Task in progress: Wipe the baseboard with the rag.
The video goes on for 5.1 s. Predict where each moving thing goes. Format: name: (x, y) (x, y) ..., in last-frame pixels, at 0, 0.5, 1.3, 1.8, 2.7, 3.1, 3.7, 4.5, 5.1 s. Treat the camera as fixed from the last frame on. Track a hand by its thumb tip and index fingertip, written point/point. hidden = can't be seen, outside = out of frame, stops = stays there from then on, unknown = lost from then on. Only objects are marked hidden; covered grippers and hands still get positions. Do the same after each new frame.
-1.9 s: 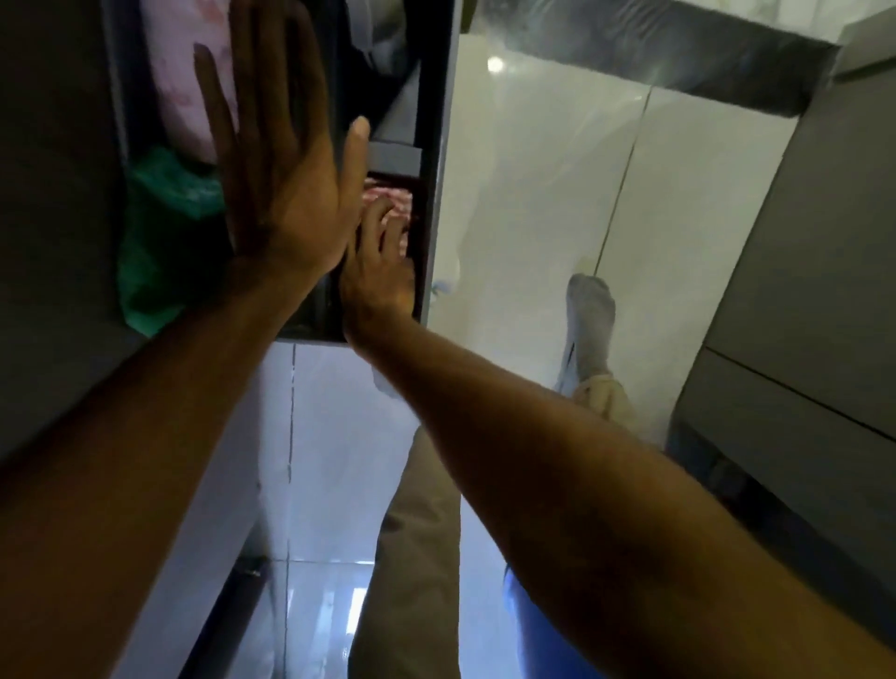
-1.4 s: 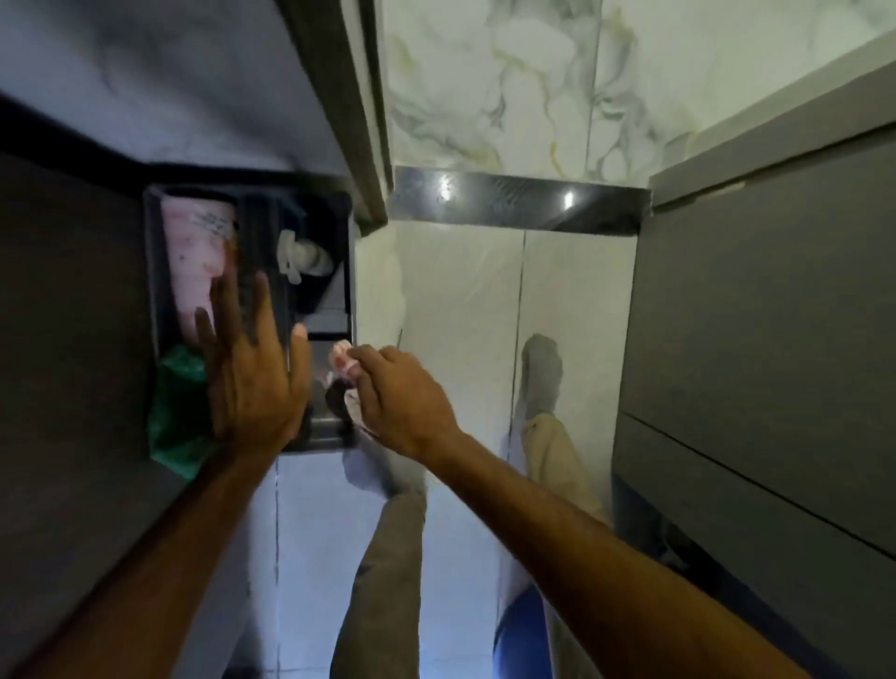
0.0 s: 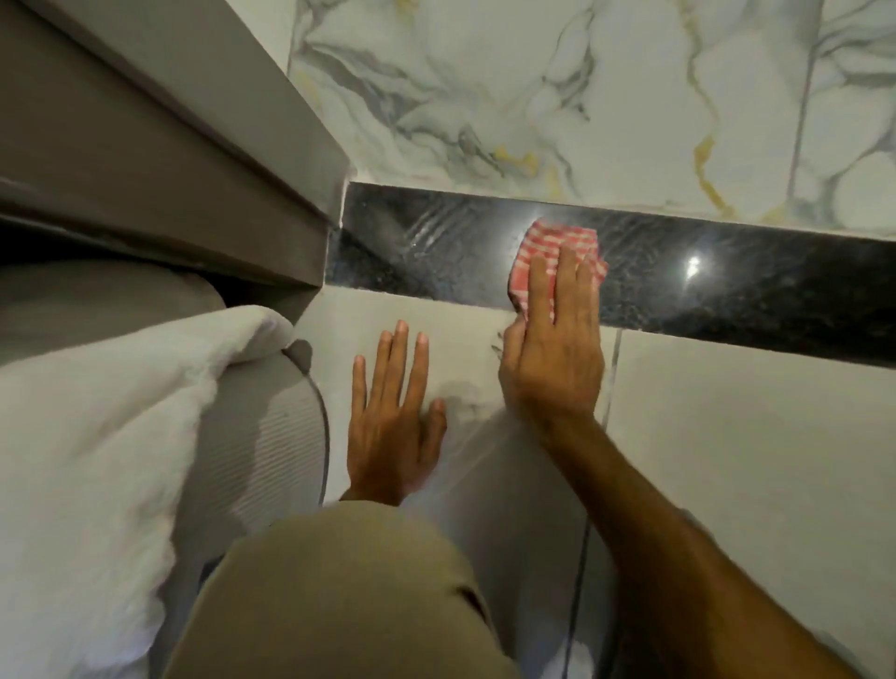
red and white checkered rag: (556, 260) (478, 304) (417, 195) (483, 190) (796, 251) (783, 308) (856, 355) (746, 233) (698, 259)
left hand: (443, 391)/(417, 338) (423, 387)/(394, 336) (413, 381)/(379, 335) (433, 414)/(397, 363) (550, 399)/(536, 335) (570, 393)/(561, 327) stops
right hand: (524, 314)/(552, 260) (463, 354)/(468, 292) (397, 252)/(409, 182) (449, 240)/(475, 173) (731, 252)/(802, 217) (735, 347)/(789, 296) (803, 377)/(869, 341) (712, 282)/(757, 233) (666, 314)/(694, 251)

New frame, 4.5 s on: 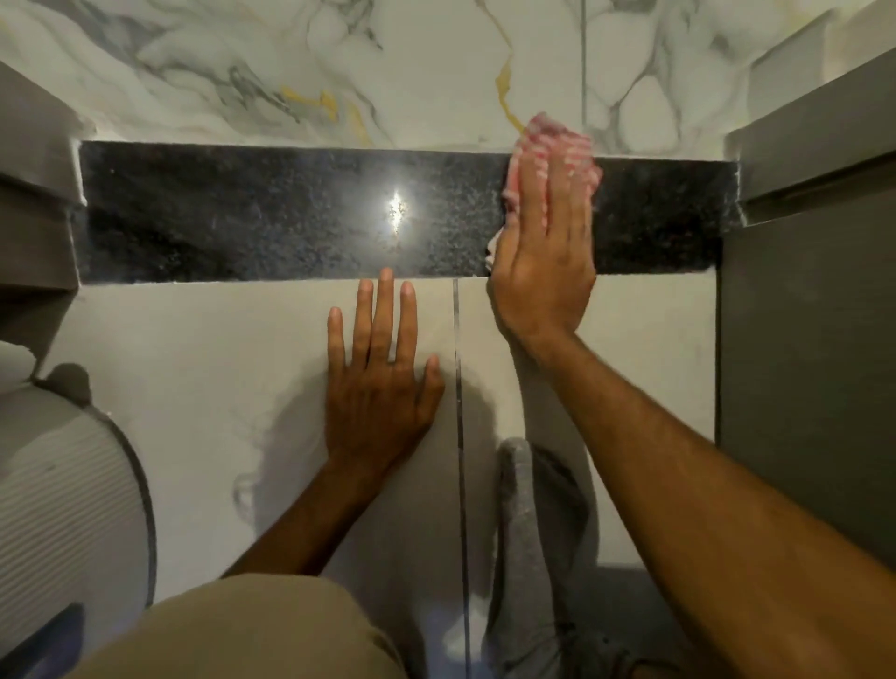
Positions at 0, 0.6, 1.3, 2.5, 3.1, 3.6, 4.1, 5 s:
red and white checkered rag: (550, 164) (511, 196) (610, 258) (412, 248) (289, 200) (204, 218) (226, 223) (239, 278)
left hand: (430, 351)/(398, 286) (427, 356)/(400, 287) (428, 353)/(399, 284) (289, 390)/(250, 332) (253, 405)/(201, 352) (241, 407)/(176, 358) (226, 407)/(150, 362) (252, 391)/(212, 340)
right hand: (529, 217)/(559, 163) (494, 256)/(506, 187) (580, 303)/(609, 245) (387, 309)/(389, 237) (270, 266)/(272, 186) (225, 293)/(187, 214) (243, 302)/(205, 222) (262, 340)/(205, 278)

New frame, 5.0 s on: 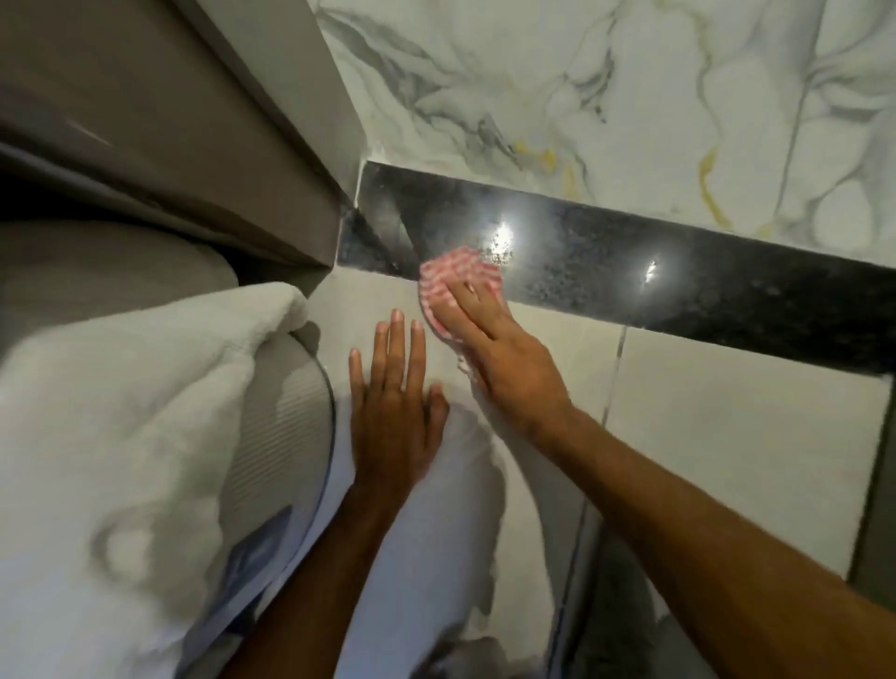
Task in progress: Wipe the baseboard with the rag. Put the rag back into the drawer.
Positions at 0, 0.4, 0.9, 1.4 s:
red and white checkered rag: (459, 287) outside hidden outside
left hand: (433, 378)/(409, 329) outside unknown
right hand: (459, 339)/(436, 281) outside unknown

